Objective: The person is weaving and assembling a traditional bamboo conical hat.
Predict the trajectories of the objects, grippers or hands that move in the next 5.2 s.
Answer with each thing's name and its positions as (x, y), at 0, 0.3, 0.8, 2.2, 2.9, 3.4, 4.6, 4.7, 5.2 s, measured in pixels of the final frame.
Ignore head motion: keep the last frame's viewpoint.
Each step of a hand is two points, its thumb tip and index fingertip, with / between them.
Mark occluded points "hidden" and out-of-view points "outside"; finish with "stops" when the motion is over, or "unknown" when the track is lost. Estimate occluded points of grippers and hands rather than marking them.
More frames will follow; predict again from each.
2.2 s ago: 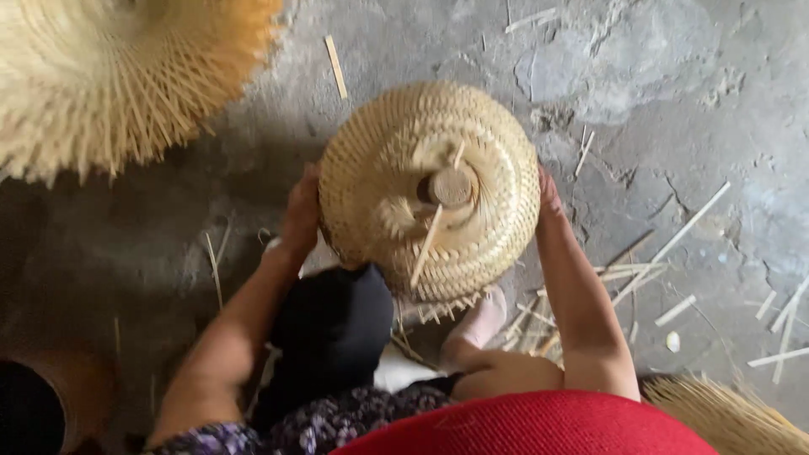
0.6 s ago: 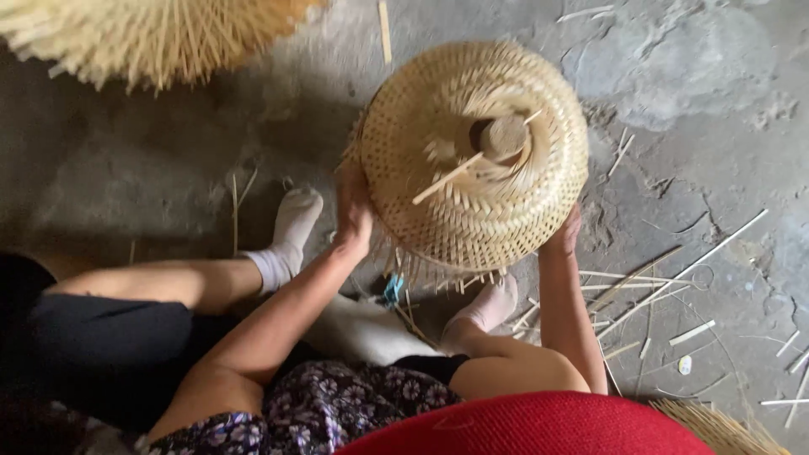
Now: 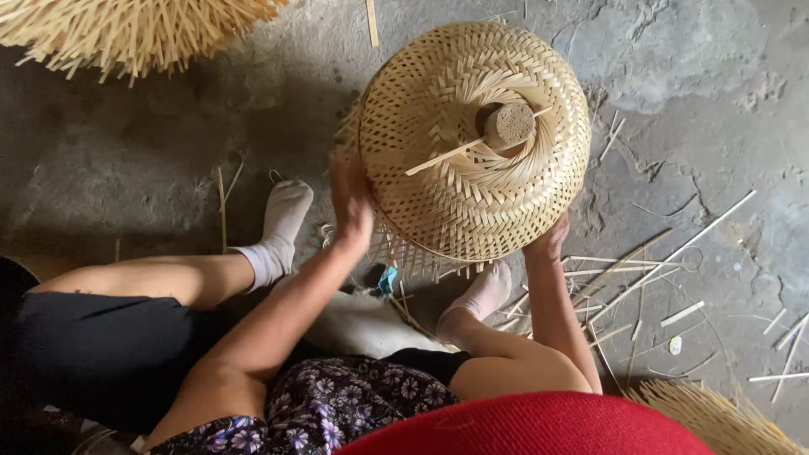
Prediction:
dome-shaped woven bamboo hat on its mold: (471, 145) (470, 143) (471, 160) (481, 139) (458, 135) (457, 134) (462, 136) (465, 128) (468, 158)
left hand: (356, 162)/(355, 151) (353, 168)/(373, 165) (346, 168)/(360, 164) (356, 154)/(377, 150) (346, 168)/(360, 160) (350, 162)/(363, 170) (352, 160)/(368, 176) (353, 160)/(371, 176) (346, 151)/(370, 167)
right hand: (542, 196)/(540, 184) (557, 200)/(543, 180) (546, 201)/(555, 186) (557, 202)/(552, 183) (556, 190)/(550, 174) (550, 188)/(548, 168) (536, 177)/(541, 161) (553, 170)/(543, 158) (572, 197)/(557, 174)

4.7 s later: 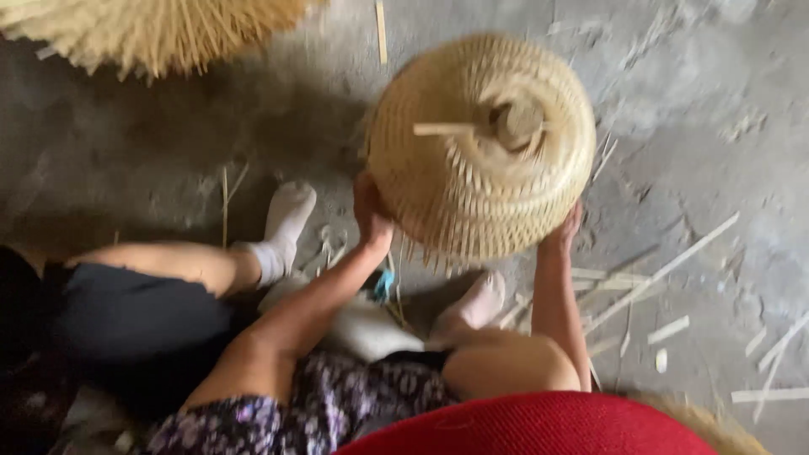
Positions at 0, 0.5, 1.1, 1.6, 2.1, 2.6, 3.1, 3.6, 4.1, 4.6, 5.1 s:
dome-shaped woven bamboo hat on its mold: (479, 150) (480, 178) (503, 160) (506, 172) (502, 187) (496, 206) (480, 219) (468, 229) (473, 229) (432, 256) (432, 273)
left hand: (374, 176)/(388, 192) (368, 167)/(388, 183) (370, 166)/(391, 161) (385, 150)/(402, 146) (405, 122)/(421, 137) (432, 90)/(446, 111) (476, 86)/(462, 110) (508, 102)/(500, 101) (520, 104)/(509, 120) (487, 145)/(479, 150) (484, 163)/(470, 175)
right hand: (559, 193)/(549, 181) (577, 220)/(562, 197) (591, 213)/(575, 193) (595, 226)/(580, 203) (598, 235)/(580, 217) (593, 242)/(581, 223) (582, 258)/(569, 237) (563, 271)/(559, 252) (577, 264)/(553, 249) (558, 259)/(552, 244) (551, 268)/(530, 256)

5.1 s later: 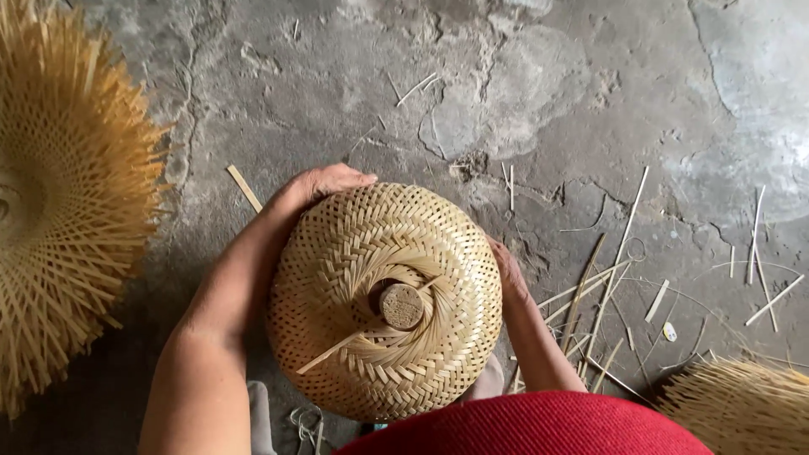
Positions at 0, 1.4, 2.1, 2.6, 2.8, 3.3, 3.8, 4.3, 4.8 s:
dome-shaped woven bamboo hat on its mold: (386, 301) (394, 235) (426, 283) (409, 282) (406, 282) (393, 296) (392, 304) (389, 298) (396, 301)
left hand: (373, 180)/(373, 193) (218, 194)/(261, 180) (242, 307)/(228, 221) (294, 319)/(273, 248) (311, 304)/(292, 246) (341, 296)/(316, 270) (401, 290)/(391, 286) (397, 270)/(393, 244) (413, 283)/(395, 287)
right hand: (481, 237)/(462, 235) (536, 196)/(489, 194) (584, 180)/(541, 158) (537, 217)/(503, 212) (527, 231)/(494, 230) (518, 240)/(522, 225) (420, 280)/(434, 255) (430, 279)/(433, 268) (438, 271)/(438, 261)

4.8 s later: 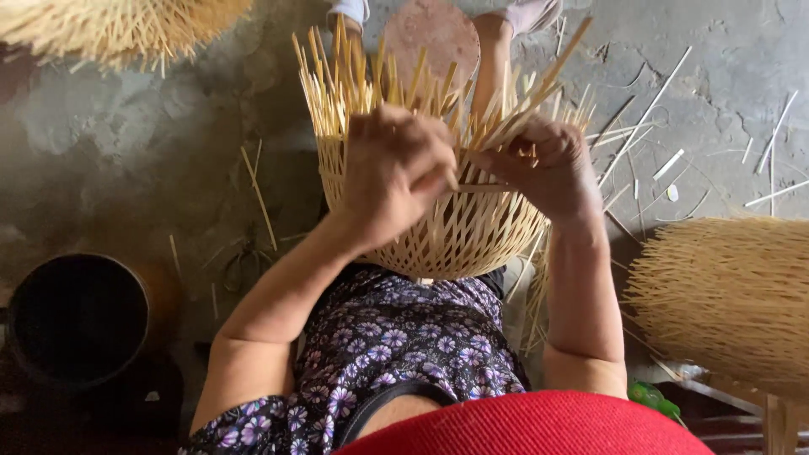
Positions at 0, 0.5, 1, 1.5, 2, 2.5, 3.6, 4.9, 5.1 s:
dome-shaped woven bamboo hat on its mold: (437, 181) (439, 186) (434, 189) (441, 188) (443, 183) (438, 183) (443, 189) (432, 198) (430, 197)
left hand: (460, 164)/(443, 161) (474, 165)/(468, 154) (478, 159)/(466, 151) (476, 173)/(486, 154) (483, 166)/(477, 153) (475, 154)/(473, 151) (298, 164)/(326, 147) (441, 163)/(436, 127) (446, 166)/(440, 152)
right hand: (486, 160)/(490, 148) (492, 154)/(493, 153) (505, 160)/(508, 146) (491, 148)/(496, 123) (502, 153)/(513, 116) (499, 152)/(504, 144) (540, 183)/(522, 164) (461, 165)/(466, 125) (461, 171)/(467, 142)

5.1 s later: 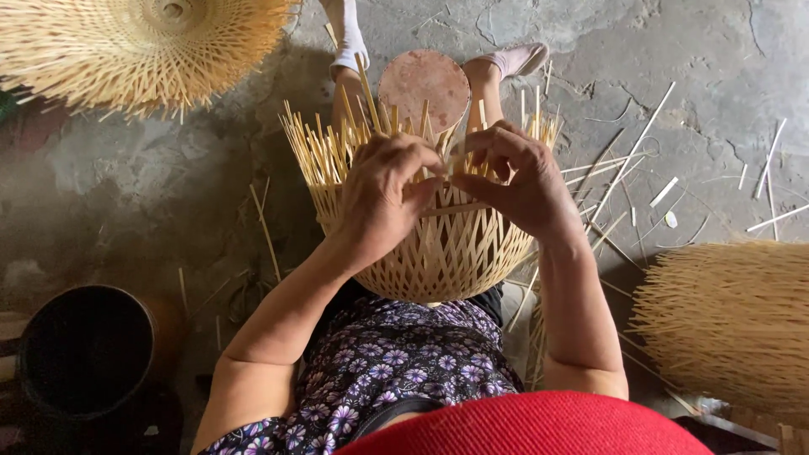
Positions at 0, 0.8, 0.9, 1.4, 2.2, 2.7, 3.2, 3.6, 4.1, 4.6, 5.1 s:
left hand: (439, 179)/(432, 166) (456, 185)/(459, 150) (464, 191)/(461, 157) (464, 185)/(461, 181) (464, 183)/(467, 154) (460, 191)/(457, 177) (458, 185)/(461, 161) (462, 193)/(465, 166) (461, 190)/(458, 139) (465, 204)/(453, 196) (465, 198)/(460, 189)
right hand: (453, 183)/(457, 155) (486, 191)/(489, 184) (485, 185)/(488, 179) (473, 159)/(473, 144) (534, 171)/(534, 163) (478, 173)/(491, 136) (494, 181)/(497, 171) (476, 165)/(479, 160) (485, 177)/(490, 161) (449, 178)/(456, 178) (450, 178)/(458, 177)

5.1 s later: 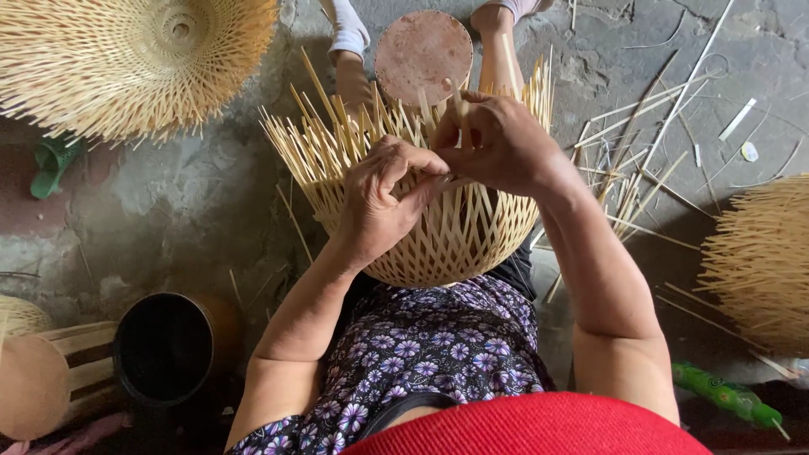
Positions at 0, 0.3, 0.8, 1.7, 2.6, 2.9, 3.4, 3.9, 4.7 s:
dome-shaped woven bamboo hat on its mold: (418, 187) (417, 186) (407, 188) (405, 193) (397, 209) (396, 209) (392, 203) (393, 199) (395, 212)
left hand: (445, 175)/(433, 168) (442, 170)/(424, 151) (432, 150)/(422, 134) (410, 170)/(403, 148) (390, 187)/(369, 159) (410, 178)/(399, 155) (421, 193)/(414, 193) (423, 178)/(405, 150) (441, 190)/(431, 187)
right hand: (431, 154)/(442, 152) (448, 157)/(458, 155) (451, 155)/(454, 143) (429, 169)/(437, 153) (412, 181)/(420, 171) (418, 184)/(418, 166) (426, 166)/(438, 157) (443, 173)/(441, 163) (442, 152)/(446, 131)

